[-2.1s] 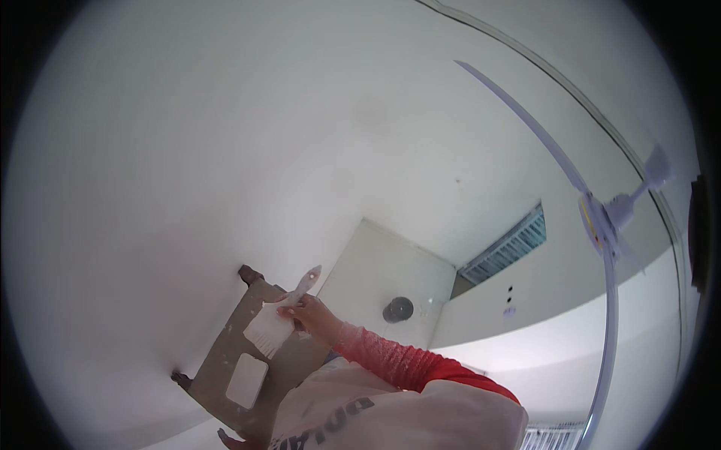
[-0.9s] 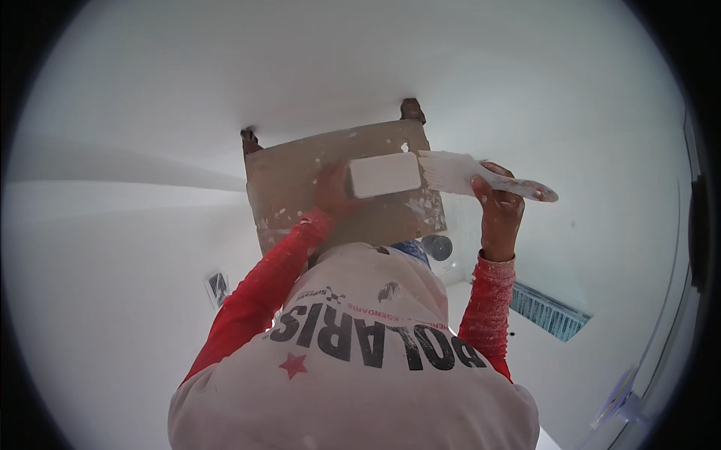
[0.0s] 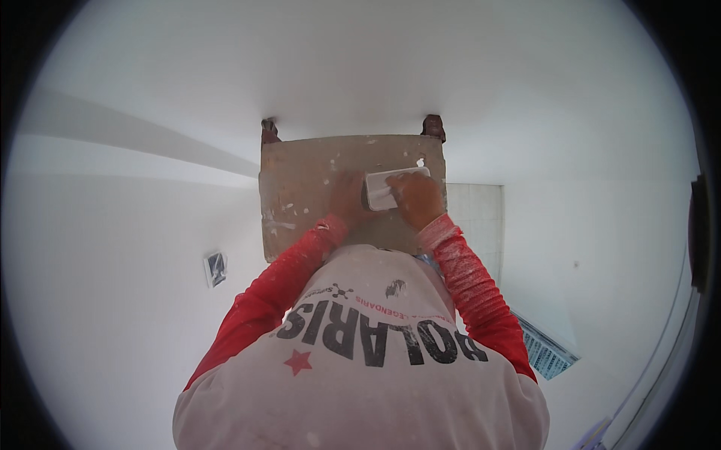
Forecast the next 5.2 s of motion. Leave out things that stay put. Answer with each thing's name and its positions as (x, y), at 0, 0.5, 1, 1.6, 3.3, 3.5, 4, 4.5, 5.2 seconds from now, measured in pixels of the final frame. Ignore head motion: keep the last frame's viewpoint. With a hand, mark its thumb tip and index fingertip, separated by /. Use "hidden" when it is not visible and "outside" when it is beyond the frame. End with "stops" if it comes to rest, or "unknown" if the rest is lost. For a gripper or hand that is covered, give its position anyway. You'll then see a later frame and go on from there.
wide white paintbrush: (400, 180) (451, 182) (520, 124) hidden hidden hidden hidden hidden hidden
left hand: (382, 212)/(362, 171) (366, 213)/(355, 171) (263, 188)/(245, 188) (263, 191)/(259, 197) (256, 196)/(258, 215) (257, 194)/(258, 214) (257, 191)/(257, 212) stops
right hand: (398, 190)/(392, 180) (461, 179)/(456, 174) (538, 129)/(528, 104) unknown

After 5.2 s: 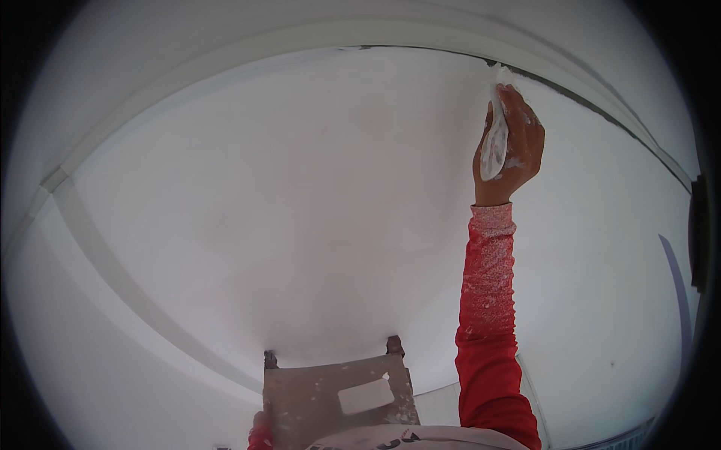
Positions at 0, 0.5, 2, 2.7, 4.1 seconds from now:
wide white paintbrush: (498, 112) (472, 101) (507, 117) (460, 100) (353, 112)
right hand: (492, 106)/(498, 86) (470, 98)/(473, 76) (502, 112)/(508, 89) (462, 102)/(457, 77) (298, 116)/(321, 97)

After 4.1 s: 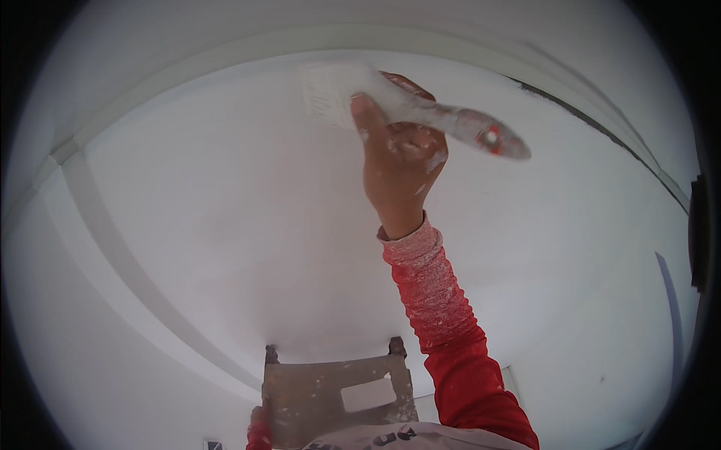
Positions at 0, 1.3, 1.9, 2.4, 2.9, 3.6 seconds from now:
wide white paintbrush: (397, 106) (316, 165) (378, 373) (367, 391) (407, 379) (519, 256)
left hand: (266, 394)/(264, 412) (269, 395)/(266, 411) (353, 420)/(339, 388) (359, 415)/(350, 383) (358, 412)/(346, 379) (253, 389)/(230, 383)
right hand: (349, 103)/(369, 89) (290, 192)/(293, 176) (375, 385)/(379, 375) (367, 398)/(366, 389) (407, 380)/(407, 374) (527, 258)/(523, 243)

